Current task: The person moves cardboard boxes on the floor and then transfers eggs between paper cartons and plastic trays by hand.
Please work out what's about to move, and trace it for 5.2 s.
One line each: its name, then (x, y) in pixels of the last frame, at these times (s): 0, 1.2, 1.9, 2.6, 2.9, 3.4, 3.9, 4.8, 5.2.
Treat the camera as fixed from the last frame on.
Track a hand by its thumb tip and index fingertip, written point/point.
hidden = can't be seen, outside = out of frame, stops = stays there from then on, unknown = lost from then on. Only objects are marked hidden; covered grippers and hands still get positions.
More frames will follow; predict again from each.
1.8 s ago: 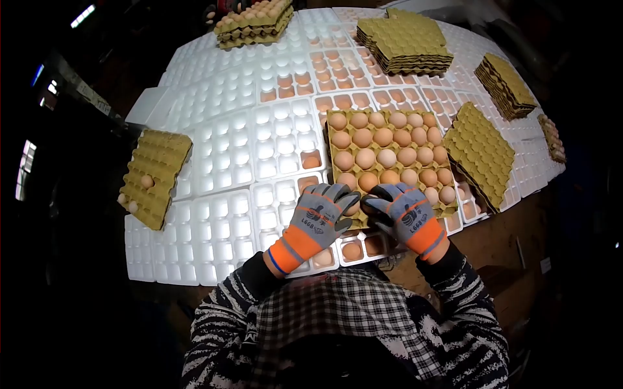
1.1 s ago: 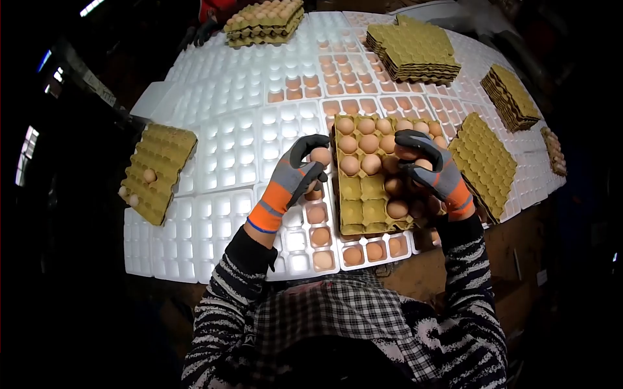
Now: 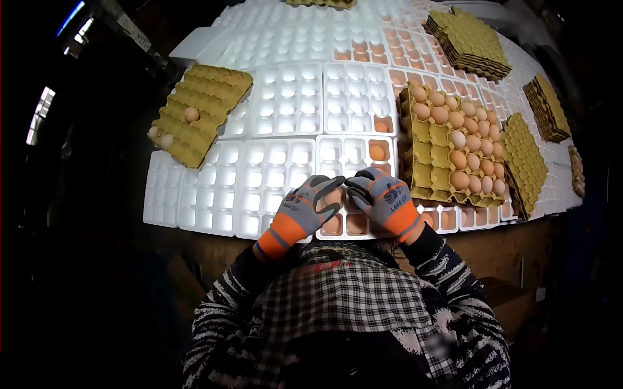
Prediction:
handful of brown eggs: (330, 199) (333, 212) (333, 212) (333, 212) (333, 212) (333, 212) hidden hidden hidden
handful of brown eggs: (421, 102) (417, 87) (430, 79) (322, 141) (336, 121) hidden hidden hidden hidden
handful of brown eggs: (438, 107) (443, 97) (490, 103) (359, 144) (361, 116) (384, 124) hidden hidden hidden
handful of brown eggs: hidden hidden hidden hidden hidden hidden (464, 179) (461, 133) (375, 89)
handful of brown eggs: hidden hidden hidden hidden hidden hidden (491, 186) (477, 135) (442, 94)
left hand: (334, 204)/(341, 181) (419, 94)/(414, 81) (435, 78)/(432, 74) (323, 156)/(326, 135) (340, 120)/(345, 106) (355, 105)/(363, 88) (463, 183)/(469, 161) (460, 150)/(458, 132) (381, 97)/(379, 78)
right hand: (356, 199)/(350, 181) (449, 102)/(447, 93) (491, 98)/(482, 95) (360, 148)/(359, 133) (358, 116)/(357, 110) (460, 105)/(455, 81) (494, 195)/(495, 174) (479, 151)/(479, 135) (450, 98)/(445, 91)

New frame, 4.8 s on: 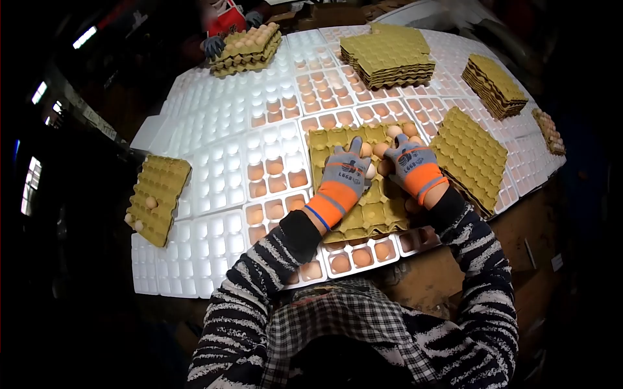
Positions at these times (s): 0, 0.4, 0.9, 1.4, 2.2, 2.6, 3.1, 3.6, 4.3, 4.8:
handful of brown eggs: (366, 163) (265, 156) (260, 145) (253, 122) (259, 146) (259, 146) (259, 146) (259, 146) hidden hidden
handful of brown eggs: (385, 159) (321, 139) (282, 138) (280, 134) hidden hidden hidden hidden hidden hidden
handful of brown eggs: hidden hidden hidden hidden (351, 138) (414, 205) (406, 187) (403, 155) (217, 127) (223, 124)
handful of brown eggs: hidden hidden hidden hidden (443, 149) (450, 198) (436, 183) (441, 150) (254, 120) (244, 108)
left hand: (369, 181)/(363, 164) (270, 162)/(270, 143) (264, 153)/(260, 140) (256, 131)/(255, 119) (364, 148)/(370, 132) (416, 212)/(415, 192) (412, 189)/(415, 177) (404, 188)/(398, 169) (220, 131)/(214, 124) (226, 114)/(223, 105)
right hand: (394, 173)/(390, 156) (329, 139)/(330, 131) (285, 142)/(282, 140) (278, 118)/(273, 113) (441, 159)/(435, 140) (450, 207)/(447, 185) (439, 192)/(436, 169) (431, 168)/(433, 133) (262, 126)/(257, 119) (239, 107)/(237, 104)

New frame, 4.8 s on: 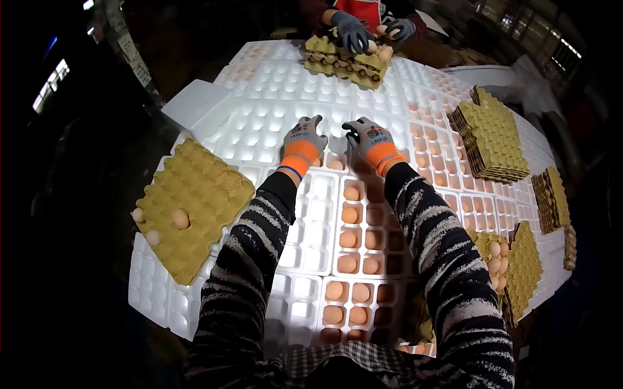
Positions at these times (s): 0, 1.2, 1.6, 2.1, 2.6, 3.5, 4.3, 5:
yellow paper egg carton: (472, 267) (472, 267) (472, 267) (472, 267) (472, 267) (472, 267) (472, 267) (460, 282)
handful of brown eggs: hidden (499, 251) (497, 249) (505, 244) (418, 241) (249, 146) hidden hidden
handful of brown eggs: hidden (530, 290) (537, 283) (510, 265) (499, 231) (296, 136) hidden hidden
left hand: (325, 135)/(320, 119) (492, 275)/(500, 258) (494, 263)/(496, 240) (502, 247)/(510, 236) (422, 233)/(424, 228) (253, 145)/(256, 136) (283, 150)/(287, 134) (299, 152)/(291, 129)
right hand: (349, 138)/(344, 130) (523, 296)/(528, 277) (530, 292)/(537, 270) (510, 273)/(516, 254) (516, 223)/(491, 209) (289, 137)/(292, 128) (375, 153)/(370, 126) (409, 345)/(438, 309)

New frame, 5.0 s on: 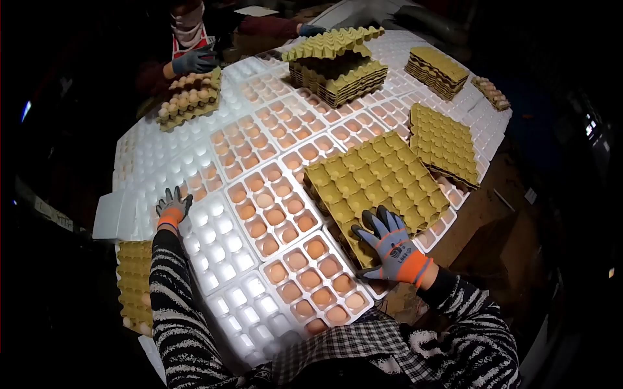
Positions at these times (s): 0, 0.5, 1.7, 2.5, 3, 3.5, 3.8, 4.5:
yellow paper egg carton: (378, 194) (448, 114) (443, 145) stops
handful of brown eggs: hidden hidden (374, 239) (343, 259) (251, 377) (250, 353) (271, 358) (271, 358)
handful of brown eggs: hidden hidden (393, 232) (390, 212) (298, 349) (268, 358) (283, 343) (283, 343)
left hand: (191, 196)/(177, 184) (275, 252)/(258, 225) (370, 251)/(354, 229) (338, 254)/(327, 237) (265, 376)/(244, 366) (252, 352)/(240, 336) (267, 333)/(259, 313) (408, 240)/(405, 225)
right hand: (362, 273)/(358, 229) (471, 199)/(465, 178) (397, 232)/(388, 224) (393, 216)/(380, 205) (313, 349)/(288, 339) (278, 352)/(256, 346) (292, 331)/(273, 320) (443, 210)/(438, 189)

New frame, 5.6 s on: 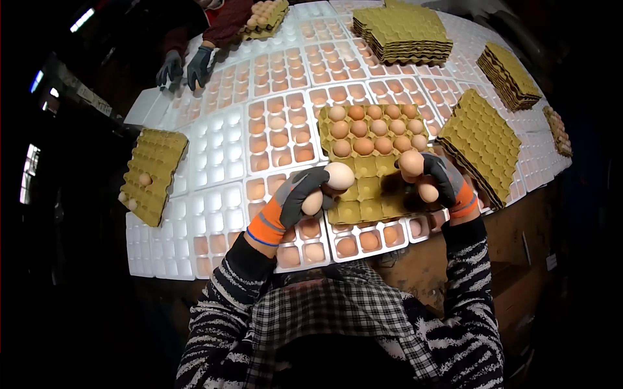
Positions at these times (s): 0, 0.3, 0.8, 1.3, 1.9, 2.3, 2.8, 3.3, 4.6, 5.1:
handful of brown eggs: (327, 187) (236, 246) (191, 225) (215, 212) hidden hidden hidden hidden hidden hidden
handful of brown eggs: (417, 175) (250, 215) (206, 224) (216, 206) hidden hidden hidden hidden hidden hidden
handful of brown eggs: hidden hidden hidden hidden (333, 131) (327, 113) (289, 119) (191, 184) (204, 168) (204, 168)
handful of brown eggs: hidden hidden hidden hidden (385, 127) (376, 108) (359, 107) (236, 164) (232, 159) (232, 159)
handful of brown eggs: hidden hidden hidden hidden hidden hidden hidden hidden (382, 139) (376, 122)
left hand: (321, 173)/(334, 179) (228, 243)/(239, 233) (187, 217)/(183, 199) (217, 197)/(219, 177) (330, 138)/(334, 120) (325, 118)/(319, 105) (287, 115)/(293, 103) (198, 188)/(186, 172) (386, 155)/(390, 131) (382, 131)/(372, 112)
right hand: (419, 184)/(409, 167) (258, 218)/(261, 203) (215, 231)/(207, 220) (236, 192)/(228, 175) (384, 135)/(379, 118) (375, 113)/(371, 94) (355, 98)/(354, 98) (235, 168)/(236, 152) (407, 149)/(401, 135) (401, 130)/(398, 113)

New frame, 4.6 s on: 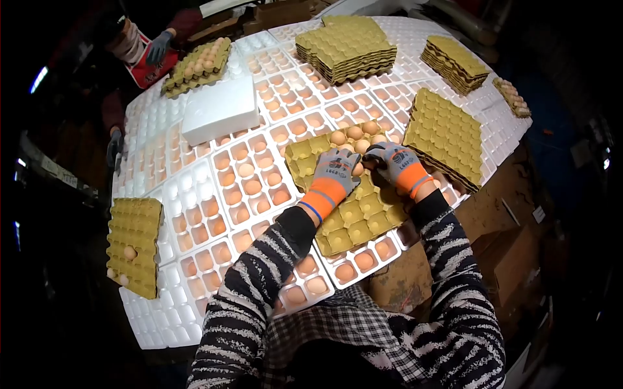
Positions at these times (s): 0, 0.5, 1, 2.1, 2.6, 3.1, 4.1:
handful of brown eggs: (352, 163) (342, 148) (327, 129) (172, 200) hidden hidden hidden
handful of brown eggs: (370, 156) (366, 144) (355, 128) (186, 195) (186, 185) hidden hidden
handful of brown eggs: hidden hidden hidden (375, 134) (375, 134) (375, 134) (365, 122)
handful of brown eggs: hidden hidden hidden (384, 184) (384, 184) (397, 173) (413, 201)
left hand: (360, 177)/(358, 154) (350, 155)/(335, 139) (338, 137)/(329, 120) (175, 193)/(171, 179) (194, 172)/(189, 161) (304, 163)/(309, 138) (364, 121)/(366, 109)
right hand: (378, 166)/(369, 155) (368, 150)/(361, 133) (363, 129)/(358, 119) (183, 195)/(180, 191) (196, 163)/(185, 152) (390, 178)/(401, 160) (419, 217)/(414, 198)

